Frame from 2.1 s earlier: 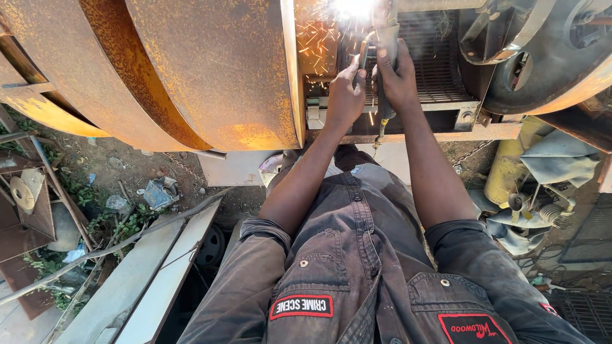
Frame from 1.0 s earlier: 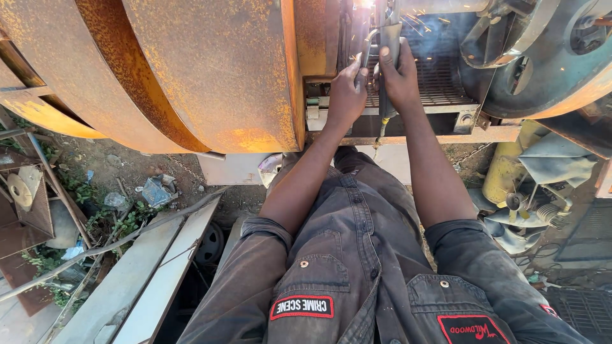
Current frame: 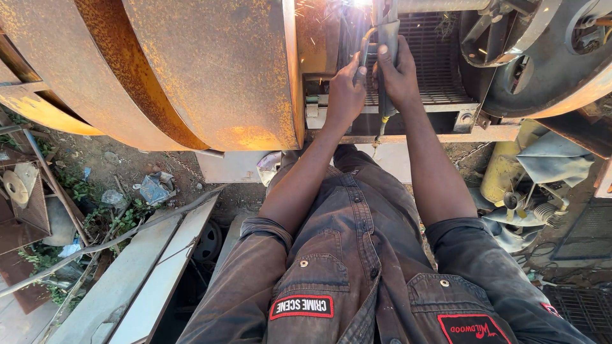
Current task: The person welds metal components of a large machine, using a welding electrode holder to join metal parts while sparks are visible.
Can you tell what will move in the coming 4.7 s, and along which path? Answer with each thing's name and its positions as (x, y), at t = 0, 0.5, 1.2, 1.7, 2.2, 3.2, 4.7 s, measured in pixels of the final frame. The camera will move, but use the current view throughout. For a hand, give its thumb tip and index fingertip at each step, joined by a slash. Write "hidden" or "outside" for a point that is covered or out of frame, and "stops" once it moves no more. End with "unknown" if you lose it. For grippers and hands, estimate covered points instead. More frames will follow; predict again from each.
left hand: (364, 67)/(358, 51) (363, 66)/(356, 51) (363, 66)/(357, 51) (363, 64)/(356, 51) (364, 65)/(358, 51) (357, 63)/(356, 53) (360, 54)/(355, 49)
right hand: (381, 46)/(378, 43) (381, 49)/(380, 42) (380, 49)/(381, 37) (379, 45)/(376, 41) (378, 44)/(377, 41) (370, 42)/(376, 43) (376, 31)/(375, 35)

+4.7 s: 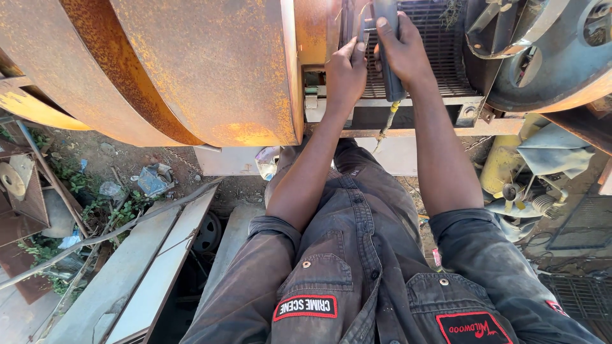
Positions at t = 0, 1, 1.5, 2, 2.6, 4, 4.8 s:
welding electrode holder: (385, 14) (386, 13) (384, 12) (383, 13) (382, 12) (384, 10) (366, 24)
left hand: (362, 44)/(357, 37) (363, 43)/(359, 37) (363, 43)/(363, 41) (361, 44)/(363, 46) (361, 41)/(362, 43) (361, 40)/(362, 44) (350, 52)/(355, 44)
right hand: (380, 18)/(378, 23) (382, 22)/(379, 28) (379, 18)/(378, 16) (377, 22)/(379, 32) (377, 19)/(378, 27) (376, 21)/(378, 29) (358, 43)/(379, 26)

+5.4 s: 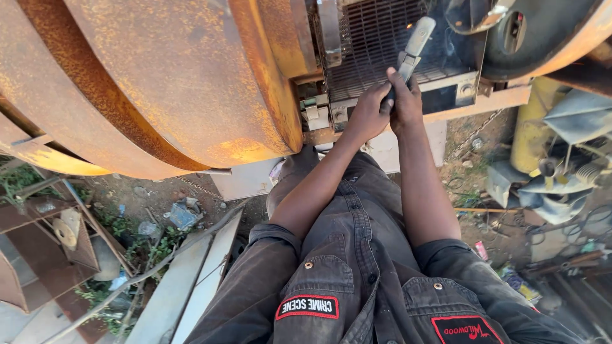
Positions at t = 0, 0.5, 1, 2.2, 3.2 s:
welding electrode holder: (406, 65) (429, 115) (443, 136) hidden (397, 162)
left hand: (393, 99)/(395, 81) (366, 121)/(370, 111) (325, 101)/(330, 92) (266, 49)/(269, 41) outside
right hand: (393, 73)/(396, 70) (419, 119)/(420, 121) (430, 136)/(437, 134) unknown

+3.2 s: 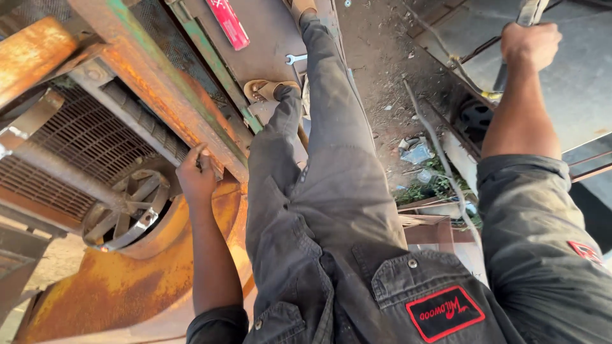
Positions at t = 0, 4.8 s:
welding electrode holder: (524, 21) outside
right hand: (520, 29)/(544, 30) outside

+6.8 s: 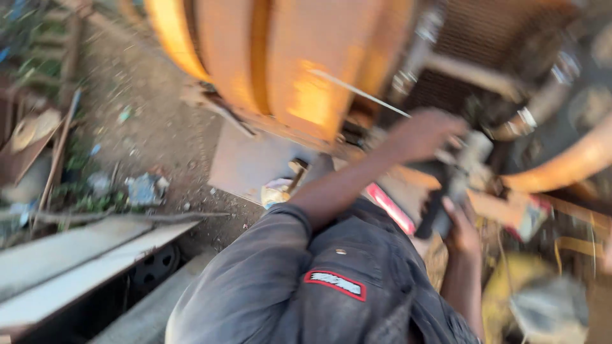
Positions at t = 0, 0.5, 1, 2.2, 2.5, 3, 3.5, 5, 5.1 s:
welding electrode holder: (455, 183) (501, 152) (501, 131) (528, 124) (520, 73) (482, 44) (518, 72) (473, 102) (474, 100)
welding electrode rod: (387, 106) (440, 56) (439, 40) (491, 13) outside outside outside (494, 16) (495, 14)
left hand: (447, 137)/(462, 130) (509, 100)/(521, 88) (520, 71)/(532, 62) (531, 51)/(536, 38) (465, 78)/(472, 74) (437, 64)/(442, 73) (449, 80)/(450, 88) (435, 112)/(434, 108) (437, 111)/(435, 109)
right hand: (445, 199)/(442, 185) (481, 176)/(480, 161) (472, 141)/(494, 124) (506, 121)/(505, 115) (496, 74)/(525, 65) (462, 46)/(502, 22) (498, 98)/(523, 97) (459, 98)/(470, 101) (459, 97)/(470, 101)

